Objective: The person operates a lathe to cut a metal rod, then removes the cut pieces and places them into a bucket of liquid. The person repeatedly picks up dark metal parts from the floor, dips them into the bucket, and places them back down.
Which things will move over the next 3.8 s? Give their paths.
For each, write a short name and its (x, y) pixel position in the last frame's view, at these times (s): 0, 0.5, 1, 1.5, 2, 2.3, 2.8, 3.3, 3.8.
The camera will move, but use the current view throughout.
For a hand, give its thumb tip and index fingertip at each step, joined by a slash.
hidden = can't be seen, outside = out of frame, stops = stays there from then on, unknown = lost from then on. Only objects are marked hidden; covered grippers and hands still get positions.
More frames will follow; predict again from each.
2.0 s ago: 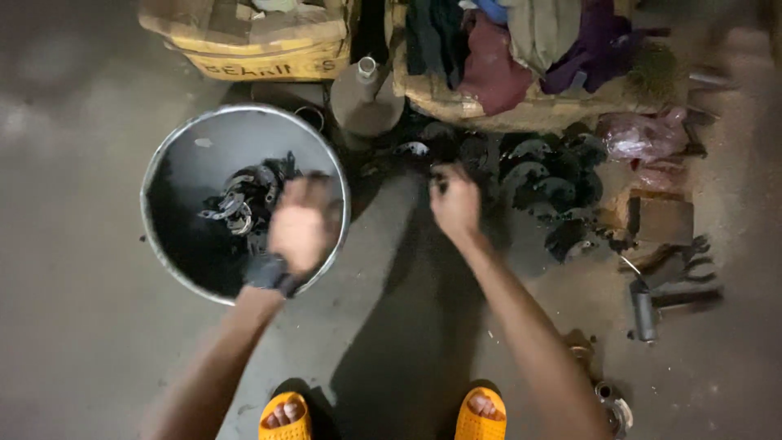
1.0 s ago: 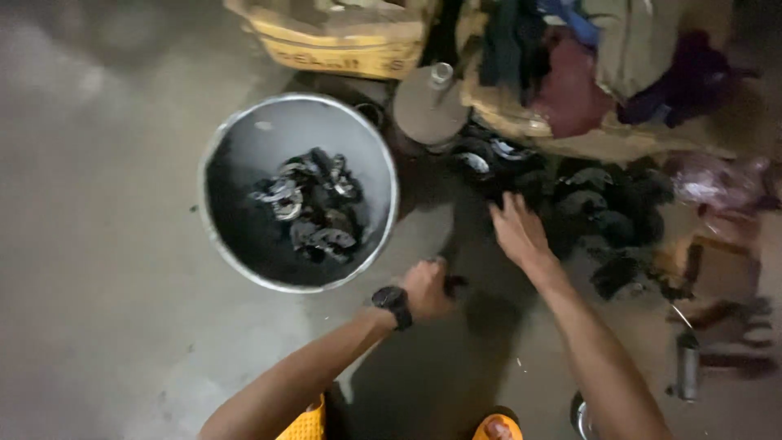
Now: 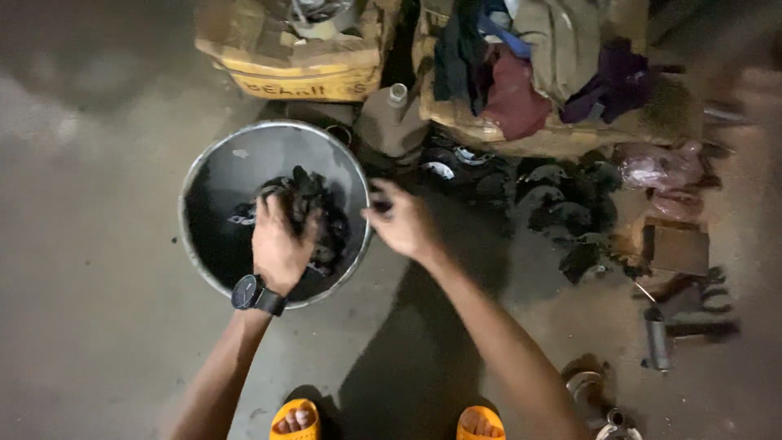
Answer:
handful of dark brake shoes: hidden (444, 156) (452, 221) (285, 284) hidden hidden hidden hidden hidden
handful of dark brake shoes: hidden (509, 184) (515, 168) (449, 209) hidden hidden hidden hidden hidden
handful of dark brake shoes: hidden hidden hidden hidden hidden (413, 172) (425, 164) (432, 215) (278, 258)
handful of dark brake shoes: hidden hidden hidden hidden hidden (494, 194) (521, 212) (506, 224) (352, 248)
left hand: (316, 219)/(290, 199) (449, 188)/(453, 168) (443, 247)/(453, 221) (297, 292)/(291, 270) (363, 237)/(365, 226) (428, 196)/(419, 184) (432, 175)/(429, 161) (430, 242)/(425, 224) (301, 273)/(281, 250)
right hand: (370, 214)/(379, 185) (492, 209)/(498, 193) (509, 184)/(515, 159) (442, 212)/(456, 206) (448, 216)/(460, 201) (487, 219)/(481, 198) (498, 223)/(522, 205) (499, 233)/(518, 217) (364, 254)/(369, 234)

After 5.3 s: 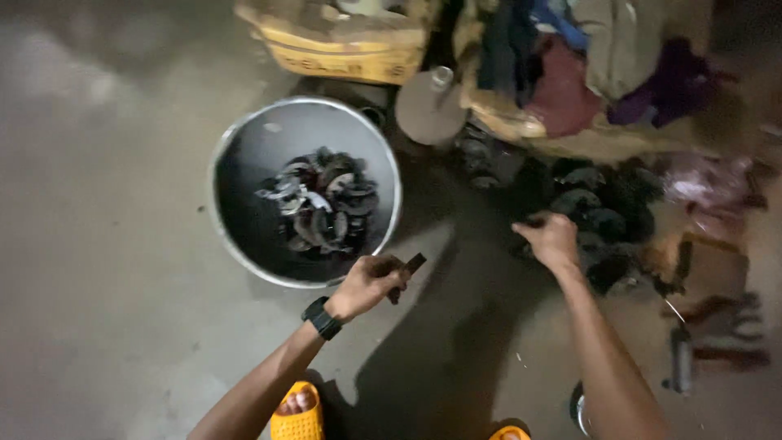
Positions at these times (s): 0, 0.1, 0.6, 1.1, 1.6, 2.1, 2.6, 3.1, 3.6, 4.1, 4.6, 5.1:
handful of dark brake shoes: (403, 273) (373, 278) hidden hidden hidden hidden hidden hidden hidden hidden hidden hidden
handful of dark brake shoes: (530, 233) (511, 234) hidden hidden hidden hidden hidden hidden hidden hidden hidden hidden
handful of dark brake shoes: hidden hidden hidden (449, 169) (455, 182) (388, 254) hidden hidden hidden hidden hidden hidden
handful of dark brake shoes: hidden hidden hidden (486, 176) (503, 205) (463, 232) hidden hidden hidden hidden hidden hidden
handful of dark brake shoes: hidden hidden hidden hidden hidden hidden hidden (450, 173) (441, 212) (418, 316) (347, 339) (253, 288)
handful of dark brake shoes: hidden hidden hidden hidden hidden hidden hidden (529, 184) (495, 189) (489, 255) (457, 288) hidden
left hand: (400, 273)/(405, 277) (371, 279)/(376, 281) (378, 242)/(373, 220) (457, 198)/(456, 175) (466, 204)/(467, 181) (390, 265)/(394, 258) (356, 223)/(351, 206) (456, 199)/(458, 176) (446, 243)/(441, 229) (415, 331)/(413, 322) (346, 350)/(350, 342) (271, 289)/(264, 276)
right hand: (513, 225)/(527, 221) (494, 228)/(504, 224) (462, 220)/(468, 198) (494, 187)/(503, 170) (506, 224)/(515, 205) (455, 242)/(470, 232) (468, 218)/(477, 201) (514, 207)/(519, 193) (480, 215)/(487, 191) (470, 271)/(497, 245) (449, 288)/(458, 291) (377, 249)/(388, 226)

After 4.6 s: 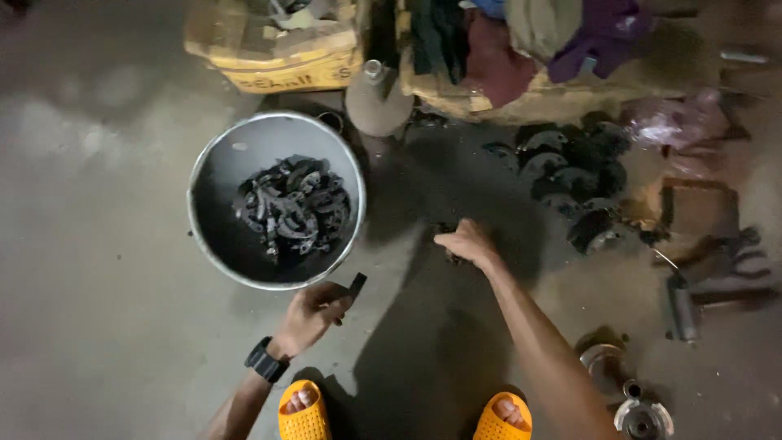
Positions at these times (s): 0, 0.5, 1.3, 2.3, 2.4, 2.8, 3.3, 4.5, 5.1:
round metal basin: (276, 200) (276, 200) (276, 200) (276, 200) (276, 200) (238, 221) (249, 225) (301, 197) (328, 200)
handful of dark brake shoes: (346, 295) (254, 259) hidden hidden hidden hidden hidden hidden hidden
handful of dark brake shoes: hidden hidden (451, 123) (306, 232) hidden hidden hidden hidden hidden
stack of dark brake shoes: (594, 231) (594, 231) (594, 231) (594, 231) (594, 231) (594, 231) (594, 231) (594, 231) (621, 221)
left hand: (345, 303)/(350, 297) (269, 258)/(262, 249) (457, 165)/(458, 143) (318, 246)/(300, 217) (245, 239)/(205, 211) (181, 267)/(180, 277) (181, 266)/(174, 264) (254, 233)/(227, 237) (463, 255)/(473, 227)
right hand: (439, 241)/(450, 244) (358, 209)/(368, 189) (515, 189)/(521, 163) (383, 238)/(392, 218) (361, 223)/(384, 199) (319, 218)/(320, 194) (370, 218)/(372, 216) (444, 215)/(448, 204) (617, 248)/(600, 226)

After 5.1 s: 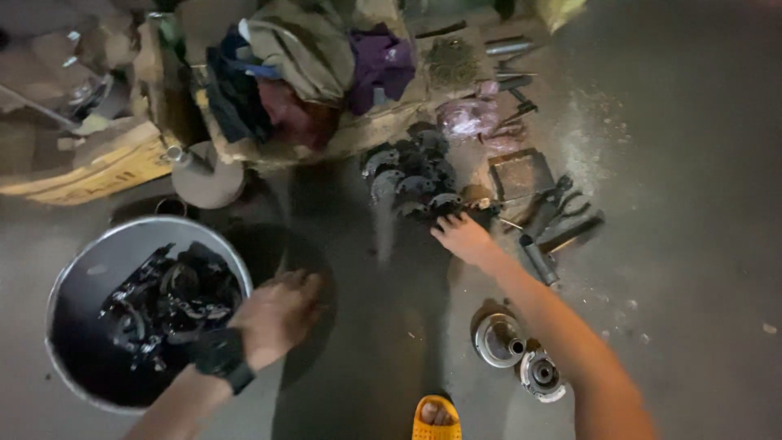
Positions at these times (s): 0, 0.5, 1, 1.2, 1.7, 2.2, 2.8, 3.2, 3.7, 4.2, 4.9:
stack of dark brake shoes: (447, 220) (355, 284) hidden hidden hidden hidden hidden hidden hidden hidden hidden
handful of dark brake shoes: (486, 213) (486, 213) (486, 213) (490, 196) (468, 220) hidden hidden hidden hidden hidden hidden
stack of dark brake shoes: (412, 210) (412, 210) (412, 210) (412, 210) (412, 210) (412, 210) (406, 204) (221, 289) hidden hidden hidden
stack of dark brake shoes: (446, 202) (446, 202) (446, 202) (446, 202) (446, 202) (446, 202) (446, 202) (446, 202) (445, 197) (432, 194) (198, 262)
left hand: (306, 310)/(310, 279) (282, 297)/(278, 284) (263, 275)/(265, 251) (270, 286)/(273, 266) (271, 278)/(267, 268) (215, 257)/(215, 239) (206, 263)/(206, 248) (201, 253)/(200, 238) (230, 271)/(232, 255) (277, 291)/(275, 280) (152, 274)/(148, 279)
right hand: (455, 243)/(436, 229) (347, 288)/(351, 272) (383, 241)/(388, 219) (485, 221)/(481, 193) (455, 226)/(463, 214) (310, 239)/(321, 202) (404, 214)/(399, 205) (223, 312)/(217, 276) (444, 216)/(436, 199) (430, 211)/(431, 212) (198, 270)/(208, 258)

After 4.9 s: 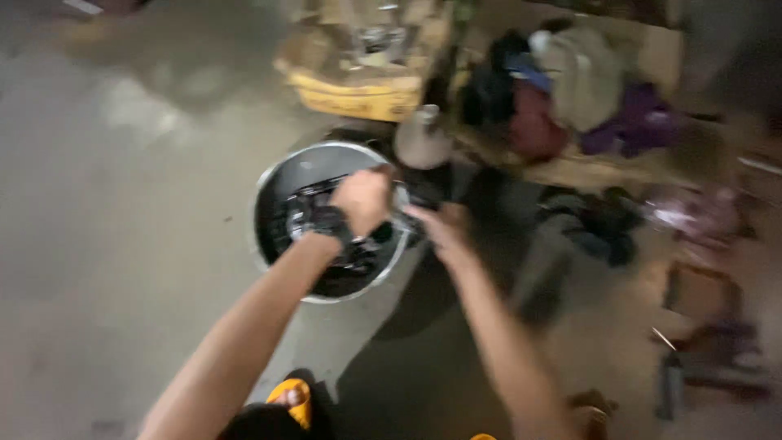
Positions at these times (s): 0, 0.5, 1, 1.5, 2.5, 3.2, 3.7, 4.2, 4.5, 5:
stack of dark brake shoes: hidden (651, 276) (641, 249) (670, 309) hidden hidden hidden hidden hidden hidden
stack of dark brake shoes: hidden hidden (660, 239) (660, 239) (660, 239) (654, 237) (646, 242) (498, 242) (455, 236) hidden
left hand: (386, 200)/(380, 201) (457, 245)/(465, 231) (475, 253)/(471, 245) (496, 261)/(496, 254) (488, 266)/(487, 262) (491, 263)/(488, 262) (486, 262)/(480, 259) (426, 168)/(431, 158) (397, 169)/(399, 159) (419, 184)/(425, 177)
right hand: (408, 216)/(415, 210) (631, 267)/(644, 264) (636, 253)/(649, 250) (672, 308)/(682, 292) (573, 284)/(584, 277) (632, 249)/(628, 245) (619, 263)/(621, 254) (482, 256)/(495, 249) (438, 255)/(445, 239) (587, 254)/(598, 240)

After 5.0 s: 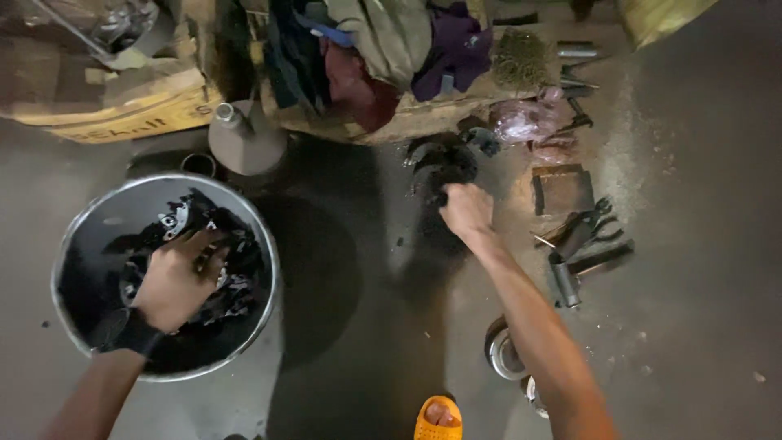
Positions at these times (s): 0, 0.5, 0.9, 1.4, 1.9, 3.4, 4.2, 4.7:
stack of dark brake shoes: (455, 175) (462, 145) (458, 139) (475, 193) (233, 272) hidden hidden hidden
left hand: (218, 254)/(222, 239) (234, 257)/(234, 249) (245, 260)/(244, 243) (259, 249)/(261, 230) (75, 263)/(71, 243) (208, 283)/(211, 265) (185, 283)/(191, 259) (117, 295)/(109, 269)
right hand: (439, 210)/(443, 191) (455, 162)/(475, 156) (455, 150)/(455, 142) (462, 201)/(473, 181) (233, 274)/(236, 260) (452, 169)/(454, 164) (451, 194)/(465, 192) (324, 255)/(331, 242)

